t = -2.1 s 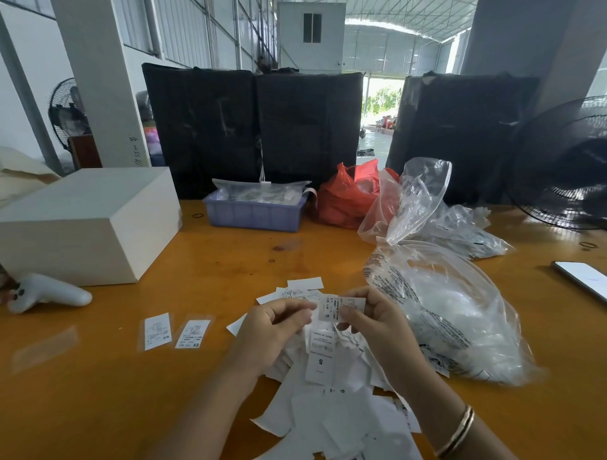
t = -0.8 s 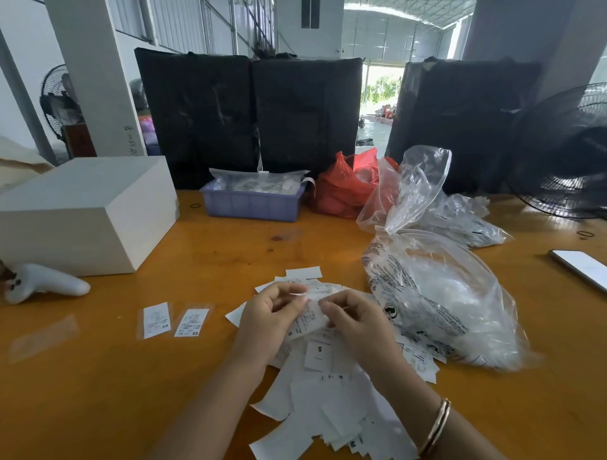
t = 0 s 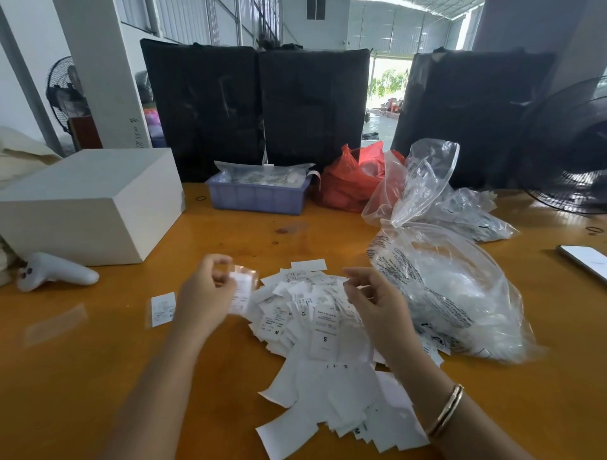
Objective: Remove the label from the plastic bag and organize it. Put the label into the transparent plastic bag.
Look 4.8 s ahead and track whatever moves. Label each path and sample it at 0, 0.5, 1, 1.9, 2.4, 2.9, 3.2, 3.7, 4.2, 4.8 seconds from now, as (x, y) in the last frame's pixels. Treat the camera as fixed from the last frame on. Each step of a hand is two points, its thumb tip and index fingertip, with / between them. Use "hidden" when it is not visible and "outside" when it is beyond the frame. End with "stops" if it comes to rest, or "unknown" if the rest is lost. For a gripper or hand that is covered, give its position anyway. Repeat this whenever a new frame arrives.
white printed label: (240, 291) (224, 302) (207, 314) stops
small clear plastic sleeve: (240, 288) (224, 300) (207, 313) stops
white printed label: (325, 332) (325, 332) (326, 323) (307, 297) (304, 292) (306, 290) (305, 289) (312, 289) (309, 309) (312, 302)
small clear plastic sleeve: hidden hidden hidden hidden hidden (453, 276) (447, 265) (355, 286) (325, 305) (311, 290)
left hand: (232, 274)/(232, 255) (217, 288)/(212, 268) (344, 323)/(327, 301) (317, 300)/(307, 258) (314, 295)/(322, 289) (315, 296)/(325, 290) (315, 294)/(326, 289) (327, 306)/(341, 282) (318, 286)/(333, 295) (318, 278)/(332, 279)
right hand: (344, 284)/(340, 271) (366, 276)/(355, 268) (429, 290)/(430, 306) (440, 272)/(441, 277) (438, 290)/(432, 296) (450, 265)/(440, 264) (437, 253)/(431, 256) (371, 277)/(371, 298) (334, 291)/(336, 318) (314, 304)/(318, 320)

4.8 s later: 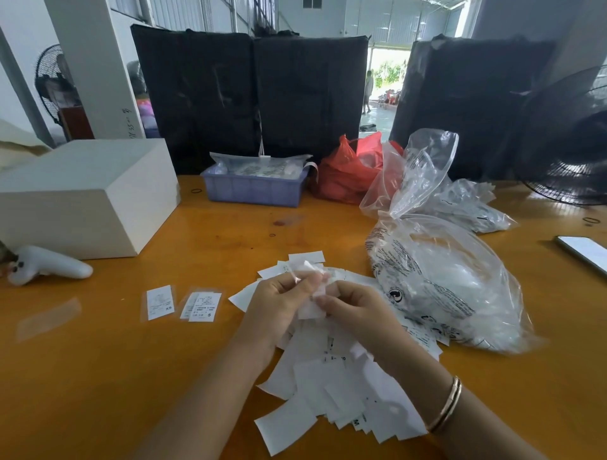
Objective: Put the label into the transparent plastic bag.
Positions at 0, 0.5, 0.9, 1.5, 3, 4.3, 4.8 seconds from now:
white printed label: (311, 292) (344, 267) (354, 267) (355, 258) (353, 267) (321, 287) (318, 287)
small clear plastic sleeve: (309, 282) (311, 275) (320, 288) (321, 289) (315, 280) (320, 287) (317, 287)
left hand: (317, 269)/(331, 271) (308, 272)/(316, 274) (318, 286)/(326, 285) (323, 290)/(325, 286) (318, 286)/(323, 269) (314, 280)/(315, 272) (310, 277)/(311, 272)
right hand: (313, 295)/(316, 312) (349, 271)/(346, 269) (373, 259)/(359, 262) (363, 264)/(360, 264) (355, 272)/(360, 265) (335, 288)/(333, 285) (329, 289)/(332, 271)

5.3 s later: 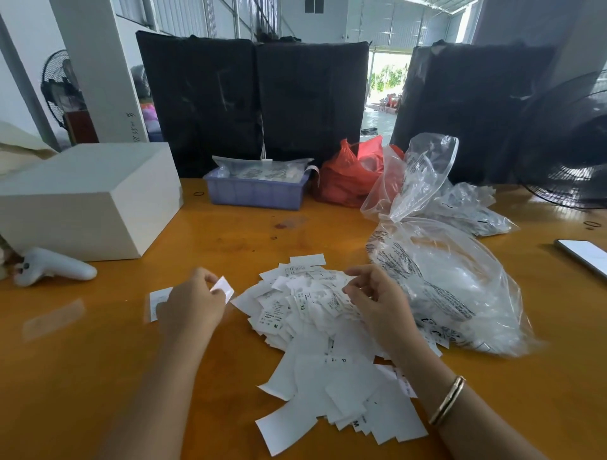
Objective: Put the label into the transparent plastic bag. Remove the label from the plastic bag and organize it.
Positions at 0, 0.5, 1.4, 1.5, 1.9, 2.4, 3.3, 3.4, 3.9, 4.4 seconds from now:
white printed label: (222, 289) (214, 304) stops
small clear plastic sleeve: (221, 289) (214, 304) stops
white printed label: hidden hidden (284, 296) (284, 288) (276, 279) (262, 267) (319, 313) (319, 313) (321, 302) (361, 285)
small clear plastic sleeve: hidden hidden hidden hidden (374, 259) (327, 303) (322, 304) (322, 304) (315, 293) (306, 277)
left hand: (217, 285)/(212, 277) (290, 298)/(279, 303) (286, 291)/(281, 299) (282, 289)/(279, 297) (275, 279)/(267, 269) (266, 254)/(267, 264) (328, 288)/(326, 291) (326, 286)/(324, 290) (311, 279)/(318, 273) (297, 277)/(301, 261)
right hand: (345, 284)/(344, 273) (371, 268)/(361, 266) (437, 280)/(422, 275) (437, 276)/(422, 271) (393, 256)/(381, 249) (339, 292)/(326, 283) (331, 282)/(318, 280) (326, 282)/(316, 280) (333, 284)/(327, 279) (364, 272)/(367, 249)

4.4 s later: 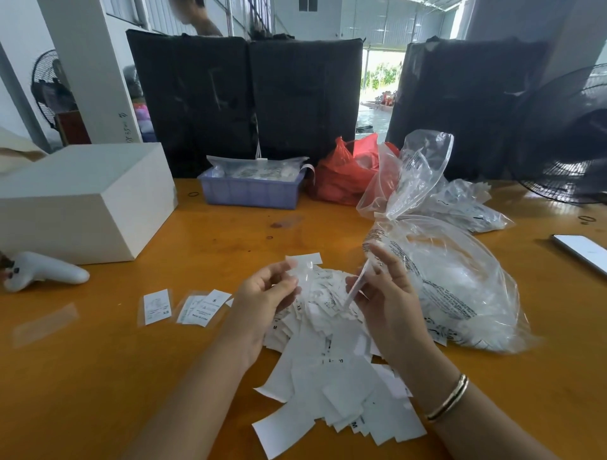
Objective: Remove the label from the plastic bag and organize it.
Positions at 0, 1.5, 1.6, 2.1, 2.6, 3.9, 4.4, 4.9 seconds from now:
white printed label: (358, 285) (326, 287) (334, 282) (348, 277) (350, 266) (332, 282) (319, 286) (309, 294)
small clear plastic sleeve: (302, 277) (314, 292) (317, 287) (310, 284) (314, 285) (310, 286) (313, 289) (309, 293)
left hand: (293, 278)/(296, 261) (322, 289)/(320, 279) (312, 286)/(312, 286) (302, 281)/(308, 279) (311, 288)/(313, 278) (313, 280)/(312, 273) stops
right hand: (361, 271)/(362, 248) (329, 277)/(314, 288) (338, 276)/(328, 270) (362, 279)/(349, 264) (356, 270)/(372, 241) (338, 283)/(344, 253) (339, 278)/(337, 267) (320, 291)/(316, 284)

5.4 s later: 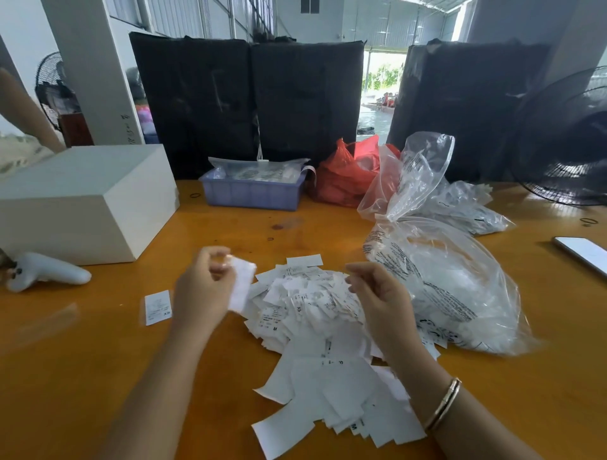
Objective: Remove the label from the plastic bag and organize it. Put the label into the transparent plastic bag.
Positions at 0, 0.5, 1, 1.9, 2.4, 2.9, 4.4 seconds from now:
white printed label: (239, 284) (228, 296) (214, 311) stops
small clear plastic sleeve: (238, 283) (227, 295) (214, 311) stops
white printed label: hidden hidden (314, 315) (232, 299) (312, 285) (313, 293) (362, 266)
small clear plastic sleeve: hidden hidden hidden (410, 269) (320, 296) (301, 287) (313, 288)
left hand: (230, 262)/(228, 247) (237, 276)/(233, 261) (335, 313)/(328, 291) (225, 300)/(221, 301) (306, 292)/(318, 280) (295, 276)/(302, 275) (310, 282)/(302, 284)
right hand: (350, 276)/(344, 267) (360, 271)/(353, 265) (434, 284)/(425, 290) (407, 270)/(402, 256) (321, 280)/(302, 286) (317, 300)/(306, 277) (340, 274)/(339, 276)

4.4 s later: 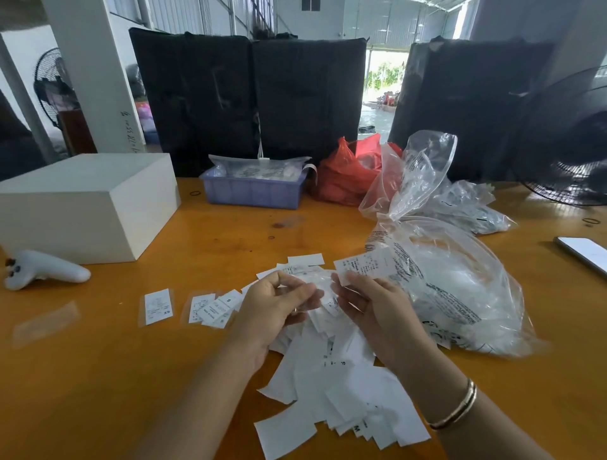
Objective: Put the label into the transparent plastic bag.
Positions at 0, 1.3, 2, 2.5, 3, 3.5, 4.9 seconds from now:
white printed label: (365, 266) (348, 277) (341, 280) (344, 275) (341, 278) (341, 281) (348, 274)
small clear plastic sleeve: (315, 288) (299, 280) (300, 282) (288, 273) (293, 277) (286, 278) (301, 271)
left hand: (313, 281)/(304, 284) (302, 272)/(298, 271) (313, 282)/(308, 270) (296, 268)/(307, 268) (309, 276)/(308, 272) (302, 272)/(306, 270) (309, 274)/(305, 263)
right hand: (343, 274)/(342, 276) (334, 283)/(332, 287) (331, 282)/(327, 292) (334, 276)/(329, 285) (335, 279)/(331, 294) (333, 284)/(331, 295) (330, 274)/(333, 288)

